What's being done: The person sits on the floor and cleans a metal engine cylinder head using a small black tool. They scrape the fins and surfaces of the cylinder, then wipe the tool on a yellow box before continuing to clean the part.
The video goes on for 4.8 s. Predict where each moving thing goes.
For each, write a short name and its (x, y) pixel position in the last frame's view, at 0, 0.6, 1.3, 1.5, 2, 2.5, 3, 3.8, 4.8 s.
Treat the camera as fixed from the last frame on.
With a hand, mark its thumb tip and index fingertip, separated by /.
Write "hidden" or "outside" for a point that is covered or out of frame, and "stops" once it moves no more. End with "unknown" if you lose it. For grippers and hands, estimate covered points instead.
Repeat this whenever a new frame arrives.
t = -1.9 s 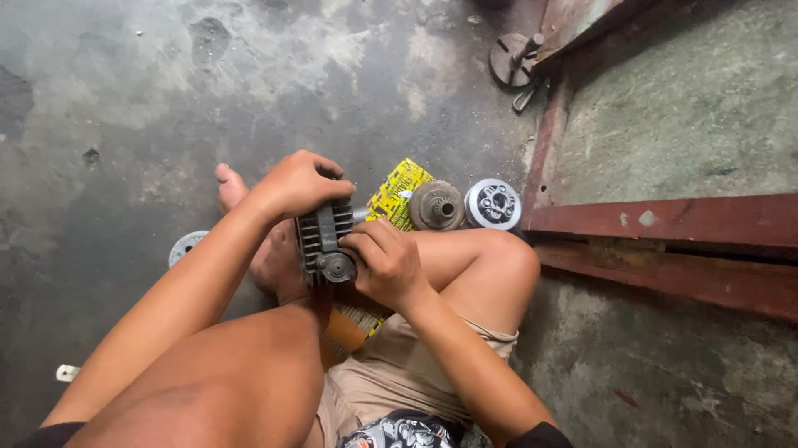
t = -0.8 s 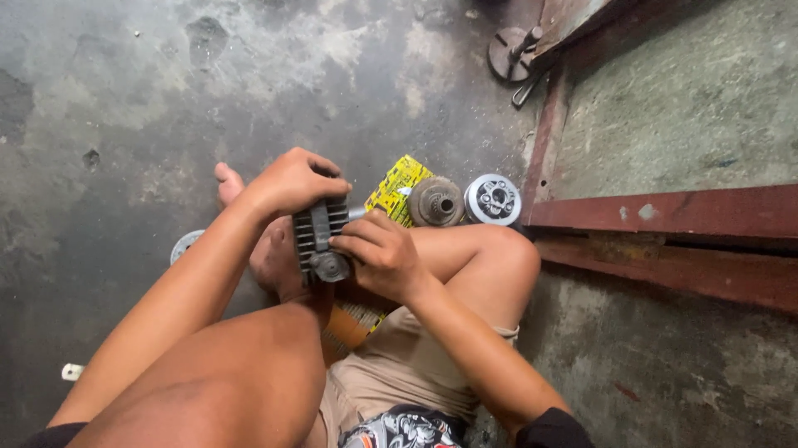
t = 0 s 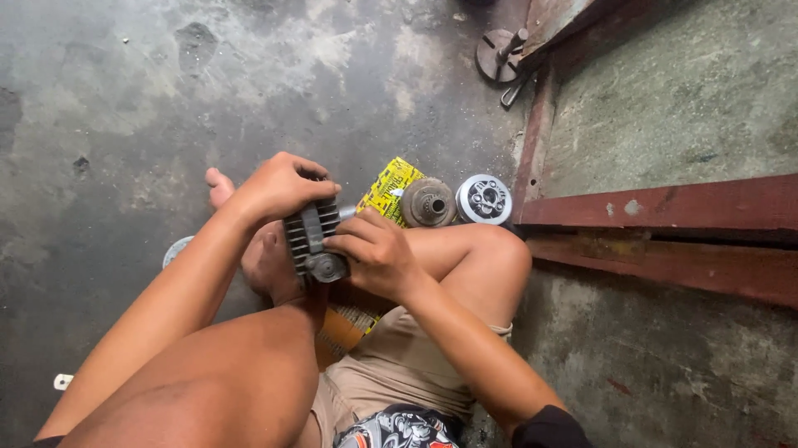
small black scraping tool: hidden hidden (384, 234) (385, 241) (394, 241) (391, 244) (372, 258) (351, 293) (355, 283)
left hand: (335, 195)/(326, 185) (334, 193)/(325, 183) (334, 196)/(322, 181) (335, 198)/(326, 183) (331, 201)/(329, 198) (335, 196)/(334, 194) (327, 178)/(327, 179) (324, 183)/(336, 195) (329, 178)/(342, 189)
right hand: (334, 235)/(326, 244) (342, 236)/(327, 246) (381, 228)/(379, 231) (370, 237)/(371, 236) (379, 241)/(376, 235) (376, 240)/(374, 237) (357, 254)/(349, 245) (331, 295)/(329, 284) (337, 280)/(332, 270)

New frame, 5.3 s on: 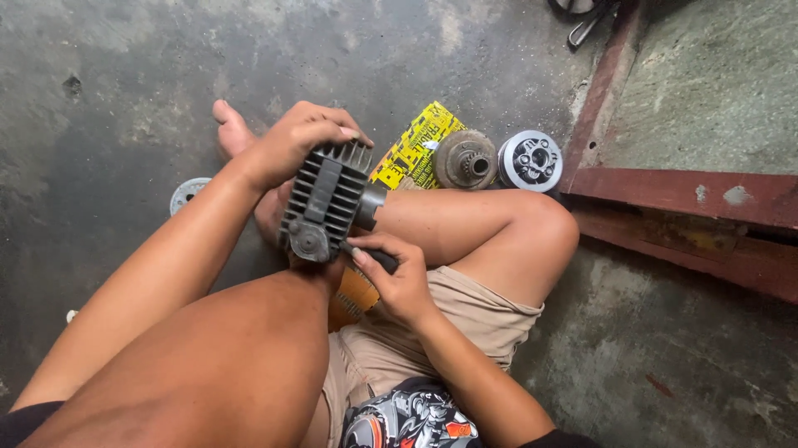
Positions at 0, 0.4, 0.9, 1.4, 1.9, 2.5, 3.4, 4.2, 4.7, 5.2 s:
small black scraping tool: (374, 255) (388, 242) (397, 238) (400, 234) (397, 228) (385, 239) (366, 228) (357, 212) (356, 216) (352, 215)
left hand: (349, 131)/(361, 145) (357, 143)/(367, 154) (352, 140)/(364, 152) (349, 140)/(364, 152) (350, 140)/(363, 151) (350, 138)/(363, 149) (348, 132)/(361, 146) (337, 118)/(351, 128) (334, 120)/(350, 137) (340, 123)/(353, 138)
right hand: (353, 256)/(346, 242) (372, 246)/(367, 227) (380, 235)/(376, 223) (382, 233)/(385, 219) (389, 230)/(385, 207) (372, 234)/(370, 227) (355, 219)/(341, 220) (363, 203)/(353, 214) (364, 220)/(355, 214) (346, 202)/(342, 216)

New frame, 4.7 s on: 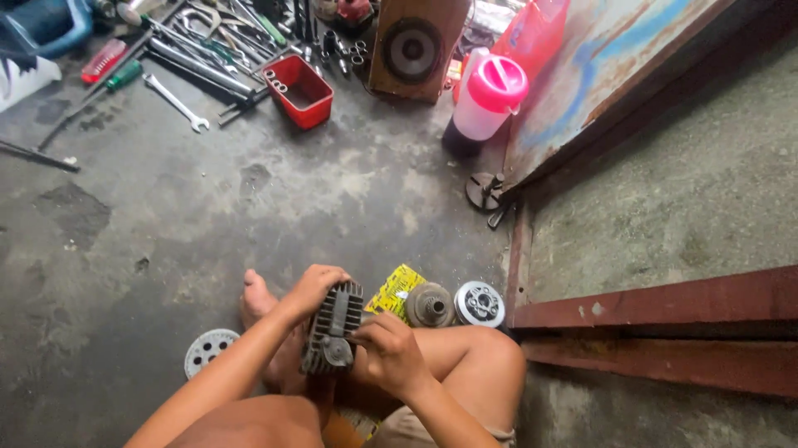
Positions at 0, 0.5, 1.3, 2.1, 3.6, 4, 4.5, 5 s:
right hand: (362, 343)/(356, 338) (350, 329)/(347, 339) (367, 343)/(357, 340) (358, 329)/(350, 340) stops

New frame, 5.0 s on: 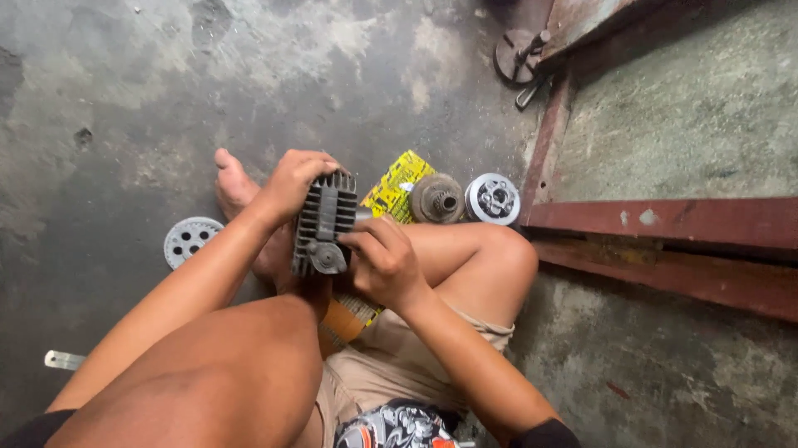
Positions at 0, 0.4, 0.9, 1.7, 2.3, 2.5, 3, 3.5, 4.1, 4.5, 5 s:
small black scraping tool: hidden hidden (383, 232) hidden hidden hidden hidden hidden (359, 237) (357, 238) (344, 240)
right hand: (356, 234)/(340, 240) (368, 231)/(354, 242) (381, 230)/(371, 229) (357, 229)/(345, 234) (358, 225)/(343, 237) (359, 233)/(348, 245) (369, 242)/(361, 243) (344, 242)/(345, 241) (359, 232)/(358, 250) (355, 228)/(356, 252) (344, 225)/(344, 249)

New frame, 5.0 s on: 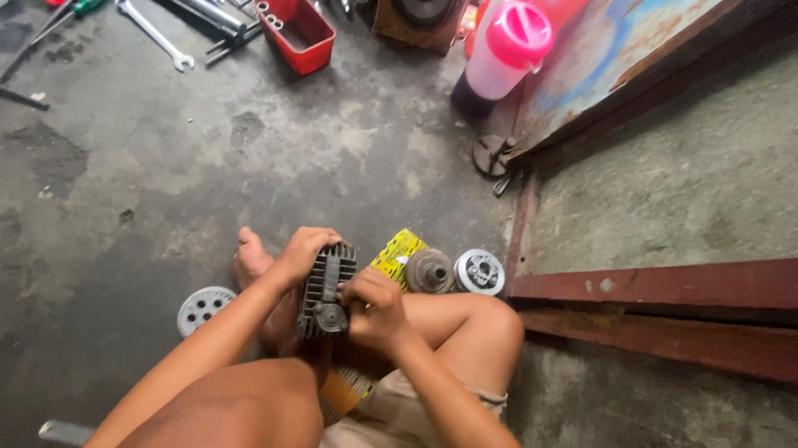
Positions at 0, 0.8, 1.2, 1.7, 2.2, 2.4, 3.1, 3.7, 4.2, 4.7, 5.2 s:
right hand: (351, 287)/(350, 308) (362, 297)/(361, 312) (366, 289)/(360, 307) (352, 295)/(346, 314) (366, 296)/(360, 316) (369, 289)/(369, 314) (363, 291)/(361, 295) (354, 291)/(346, 295) (358, 289)/(346, 291) (362, 285)/(356, 296) (347, 283)/(343, 300)

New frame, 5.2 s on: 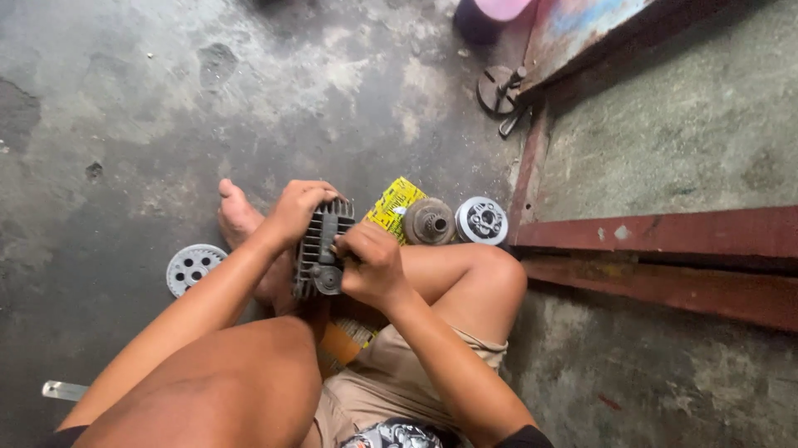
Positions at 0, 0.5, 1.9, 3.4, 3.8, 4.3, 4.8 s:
small black scraping tool: (345, 251) (357, 250) (348, 252) (379, 239) (365, 245) (361, 246) (348, 245)
right hand: (344, 240)/(341, 258) (355, 239)/(354, 253) (339, 238)/(348, 260) (382, 230)/(381, 246) (363, 231)/(365, 248) (363, 235)/(364, 251) (347, 231)/(351, 253)

